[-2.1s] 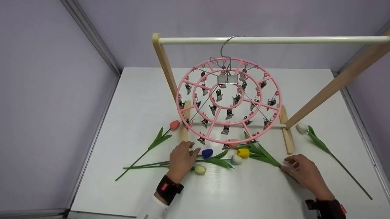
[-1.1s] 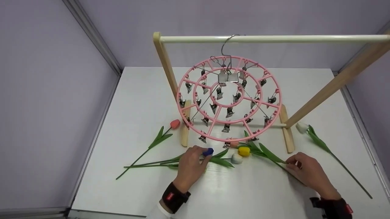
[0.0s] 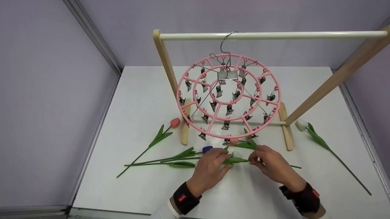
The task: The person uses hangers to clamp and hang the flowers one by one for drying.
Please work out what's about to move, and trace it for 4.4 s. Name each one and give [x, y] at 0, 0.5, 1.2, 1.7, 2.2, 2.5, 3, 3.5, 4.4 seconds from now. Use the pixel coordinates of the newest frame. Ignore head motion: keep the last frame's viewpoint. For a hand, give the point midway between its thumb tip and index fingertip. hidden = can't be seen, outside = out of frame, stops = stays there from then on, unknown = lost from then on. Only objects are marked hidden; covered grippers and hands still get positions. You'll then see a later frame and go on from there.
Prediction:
yellow tulip: [235, 161] [224, 160] [220, 160] [218, 158] [215, 159] [212, 159] [207, 160] [204, 162] [209, 164]
left hand: [232, 160] [233, 161] [227, 158] [223, 157] [229, 158] [233, 158] [235, 159] [233, 159] [239, 161]
right hand: [250, 161] [241, 160] [245, 161] [254, 160] [251, 161] [247, 161] [244, 162] [249, 160] [257, 153]

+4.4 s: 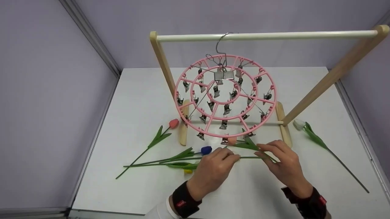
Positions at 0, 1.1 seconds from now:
yellow tulip: [210, 162] [231, 162]
left hand: [239, 158] [235, 147]
right hand: [256, 150] [250, 130]

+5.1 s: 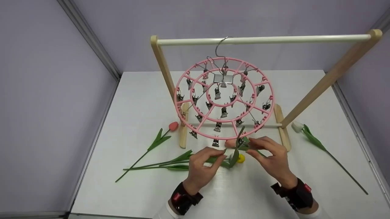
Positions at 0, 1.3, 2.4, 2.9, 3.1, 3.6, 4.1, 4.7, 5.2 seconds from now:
peach tulip: [252, 148] [253, 149] [271, 145] [275, 151] [267, 154] [250, 160] [236, 163] [230, 164] [226, 164]
left hand: [226, 153] [222, 159] [221, 160] [219, 159] [219, 159] [221, 162] [231, 166] [239, 162] [237, 162]
right hand: [247, 145] [274, 163] [298, 157] [301, 155] [298, 156] [284, 156] [267, 157] [253, 157] [248, 159]

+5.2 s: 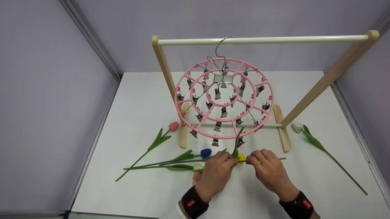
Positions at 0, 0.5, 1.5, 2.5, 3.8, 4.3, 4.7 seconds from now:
peach tulip: [225, 163] [222, 163] [218, 164] [216, 165] [221, 161] stops
left hand: [237, 161] [231, 159] [236, 159] [236, 157] [234, 155] stops
right hand: [248, 158] [252, 156] [249, 157] [252, 151] [267, 106] [264, 104] [262, 106]

